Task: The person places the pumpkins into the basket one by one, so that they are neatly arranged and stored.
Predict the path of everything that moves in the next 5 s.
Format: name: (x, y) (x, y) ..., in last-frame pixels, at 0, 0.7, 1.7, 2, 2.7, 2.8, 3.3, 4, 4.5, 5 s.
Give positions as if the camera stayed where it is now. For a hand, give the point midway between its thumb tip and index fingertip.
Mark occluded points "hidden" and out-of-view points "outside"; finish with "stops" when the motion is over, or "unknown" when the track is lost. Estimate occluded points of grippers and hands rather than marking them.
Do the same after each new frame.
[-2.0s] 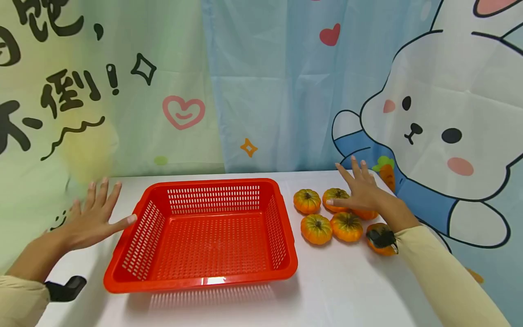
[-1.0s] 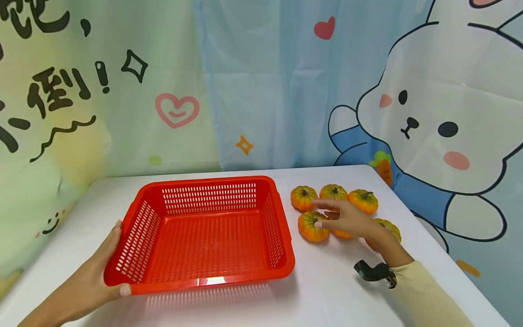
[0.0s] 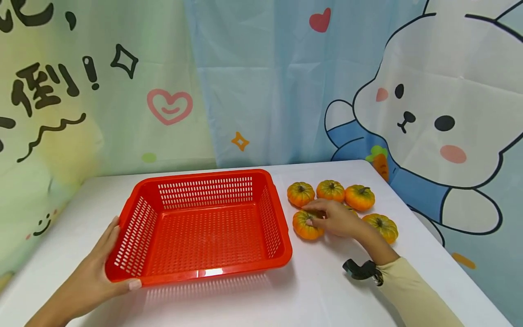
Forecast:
small orange pumpkin: (308, 225) (306, 222) (298, 198) (293, 195) (256, 187) (250, 187) (224, 192) (171, 223) (150, 243) (150, 257)
right hand: (310, 214) (308, 210) (302, 188) (295, 184) (260, 178) (254, 177) (225, 183) (175, 212) (155, 232) (154, 248)

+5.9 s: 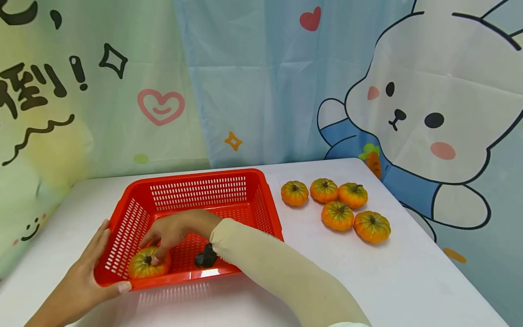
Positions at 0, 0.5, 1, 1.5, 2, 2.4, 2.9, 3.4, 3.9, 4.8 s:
right hand: (157, 254) (162, 239) (183, 208) (215, 195) (246, 188) (270, 184) (293, 175) (300, 176) (301, 177) (299, 182)

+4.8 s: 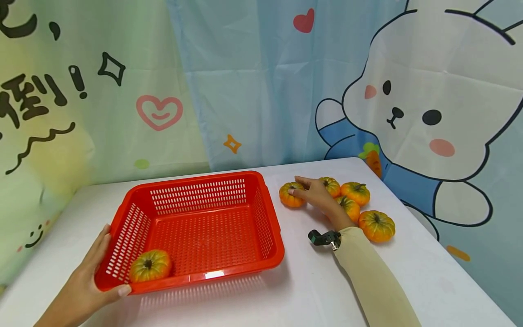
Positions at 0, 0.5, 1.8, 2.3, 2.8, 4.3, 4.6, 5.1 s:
small orange pumpkin: (293, 195) (292, 194) (287, 182) (282, 173) (271, 169) (212, 182) (201, 188) (182, 199)
right hand: (298, 183) (298, 183) (293, 172) (289, 163) (278, 159) (218, 172) (206, 177) (188, 187)

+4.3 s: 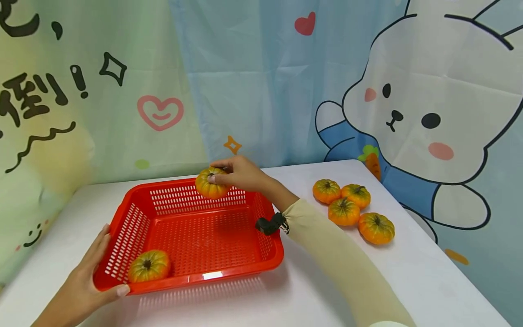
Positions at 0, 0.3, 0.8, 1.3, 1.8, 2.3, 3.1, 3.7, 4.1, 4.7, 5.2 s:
small orange pumpkin: (212, 183) (201, 188) (182, 199) (173, 214) (164, 217) (159, 223) (158, 235) stops
right hand: (218, 173) (206, 178) (188, 187) (177, 204) (169, 205) (165, 211) (163, 221) (167, 201) (174, 205) (198, 202) (231, 194)

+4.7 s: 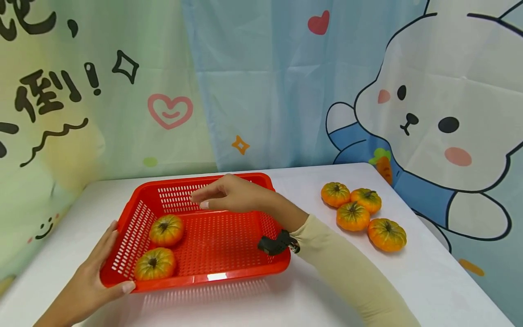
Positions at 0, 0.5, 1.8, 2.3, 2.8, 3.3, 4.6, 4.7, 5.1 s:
small orange pumpkin: (353, 216) (353, 216) (353, 216) (353, 216) (353, 216) (345, 218) (339, 216) (338, 214) (332, 206)
right hand: (206, 202) (239, 195) (325, 199) (358, 197) (369, 204) (355, 204) (344, 204) (344, 203) (339, 195)

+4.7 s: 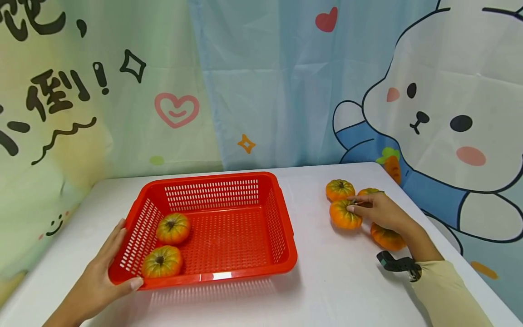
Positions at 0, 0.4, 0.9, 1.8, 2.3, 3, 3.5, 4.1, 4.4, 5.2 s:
small orange pumpkin: (346, 214) (340, 206) (325, 196) (277, 193) (253, 196) (221, 204) (210, 207) (202, 217) (208, 216) (208, 222)
right hand: (352, 203) (346, 195) (331, 187) (283, 182) (259, 185) (226, 194) (217, 197) (209, 207) (214, 206) (216, 204)

